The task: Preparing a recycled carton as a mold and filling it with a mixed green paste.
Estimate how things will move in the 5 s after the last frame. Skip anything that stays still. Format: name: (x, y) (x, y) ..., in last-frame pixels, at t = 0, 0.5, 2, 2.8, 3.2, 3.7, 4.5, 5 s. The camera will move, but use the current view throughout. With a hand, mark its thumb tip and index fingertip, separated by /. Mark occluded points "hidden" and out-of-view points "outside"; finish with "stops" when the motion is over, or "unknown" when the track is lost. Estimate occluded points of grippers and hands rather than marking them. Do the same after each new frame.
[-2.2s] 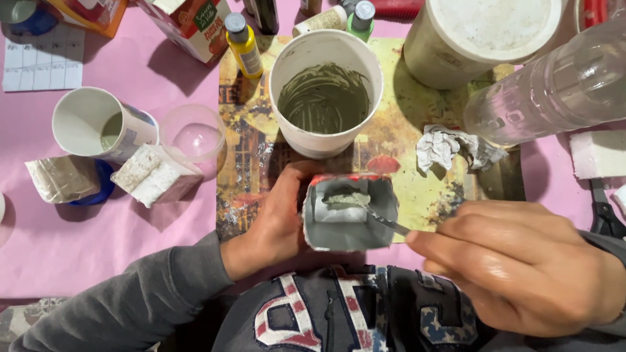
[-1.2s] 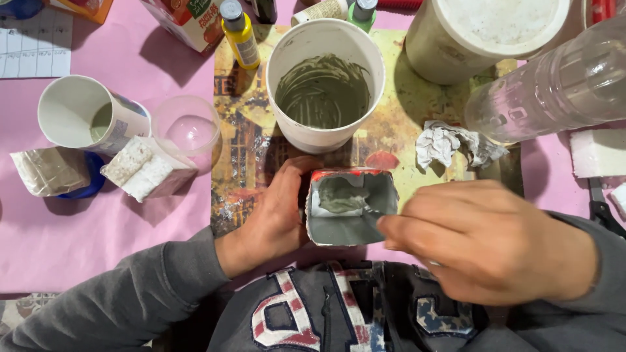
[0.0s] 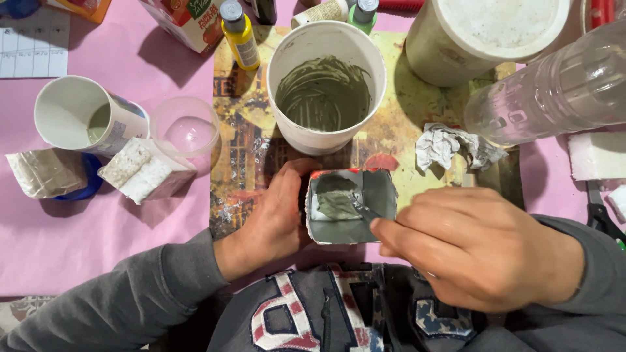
right hand: (410, 250)/(381, 225) (398, 246)/(378, 225) (394, 243)/(381, 221) (395, 245)/(379, 223) (386, 241)/(380, 221) (390, 246)/(379, 227) stops

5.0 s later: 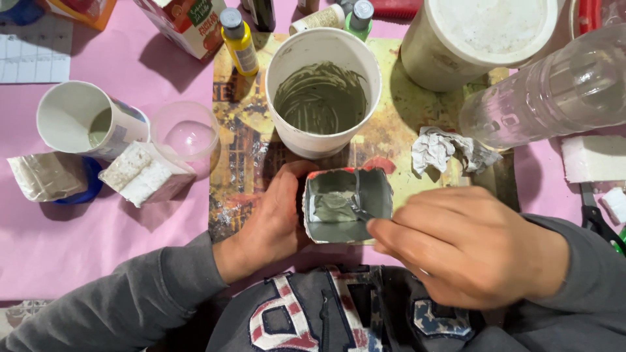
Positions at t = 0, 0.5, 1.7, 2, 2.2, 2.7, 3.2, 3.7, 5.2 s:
metal spoon: (362, 214) (356, 211) (360, 209) (362, 214) (362, 215) (357, 212) (363, 211) (359, 212) (459, 220)
left hand: (335, 228)/(328, 173) (337, 227)/(332, 172) (337, 227)/(329, 169) (336, 226)/(329, 171) (336, 228)/(330, 171) (337, 230)/(328, 169) (335, 225)/(328, 169) (336, 230)/(333, 174) (333, 241)/(324, 185)
right hand: (387, 245)/(377, 225) (382, 246)/(373, 224) (382, 241)/(376, 223) (382, 242)/(375, 225) (381, 242)/(374, 225) (380, 241)/(373, 220) (383, 240)/(379, 222) (386, 242)/(378, 224) (589, 242)/(575, 240)

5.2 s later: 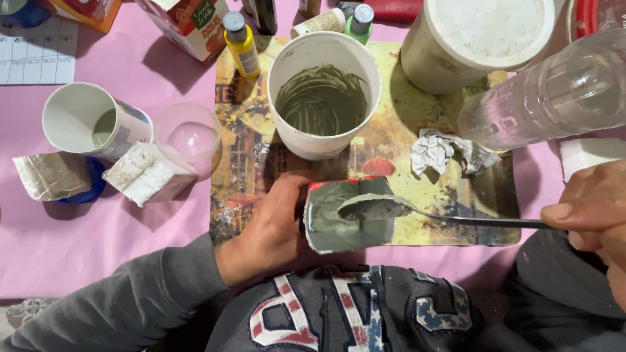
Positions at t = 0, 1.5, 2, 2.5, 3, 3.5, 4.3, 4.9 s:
cut-open carton mold: (349, 215) (359, 226) stops
metal spoon: (460, 220) hidden (503, 125) (546, 162) (545, 180) (506, 176) (570, 181) (592, 149)
white plastic mixing tub: (324, 94) (324, 94) (374, 105) (498, 151) (535, 172) (482, 153) (523, 114) (519, 111)
left hand: (336, 242)/(326, 186) (299, 155)/(241, 85) (373, 154)/(316, 47) (426, 188)/(511, 70) (420, 223)/outside (389, 196)/(548, 70) (455, 146)/(522, 62) (456, 131)/(488, 60)

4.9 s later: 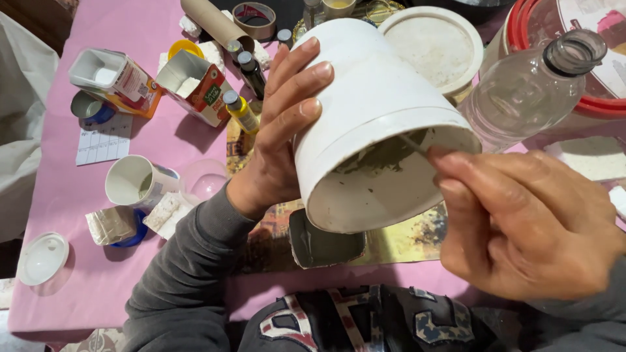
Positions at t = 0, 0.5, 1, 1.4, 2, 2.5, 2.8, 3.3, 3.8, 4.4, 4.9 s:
metal spoon: (415, 147) (379, 168) (444, 148) (382, 176) (376, 177) (393, 161) (416, 147) (390, 176) (377, 167) (378, 171) (394, 166)
left hand: (363, 152)/(312, 104) (364, 150)/(309, 100) (373, 150)/(315, 111) (358, 143)/(297, 112) (351, 139)/(296, 104) (353, 139)/(294, 99) (349, 136)/(293, 96) (360, 146)/(293, 88) (360, 143)/(300, 91) (359, 144)/(300, 91) (358, 152)/(315, 96)
right hand: (448, 182)/(445, 154) (425, 195)/(417, 173) (467, 169)/(475, 136) (433, 213)/(429, 190) (434, 214)/(413, 198) (457, 195)/(434, 173) (496, 217)/(462, 171) (457, 244)/(418, 204) (456, 200)/(420, 179) (459, 222)/(421, 186) (441, 201)/(421, 178)

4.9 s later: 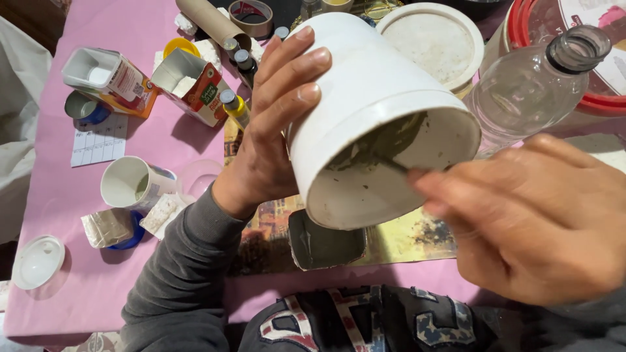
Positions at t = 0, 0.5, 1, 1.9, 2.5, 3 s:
metal spoon: (393, 165) (390, 140) (398, 149) (371, 154) (371, 155) (384, 137)
white plastic mixing tub: (376, 123) (374, 120) (359, 116) (359, 120) (355, 121) (348, 128)
left hand: (356, 150)/(310, 95) (352, 143)/(317, 86) (333, 141)/(304, 76) (336, 144)/(314, 84) (338, 153)/(328, 85) (328, 180)/(333, 76)
right hand: (441, 200)/(420, 177) (449, 169)/(428, 146) (449, 169)/(425, 152) (423, 173)/(411, 156) (410, 175)/(404, 164) (421, 166)/(404, 148)

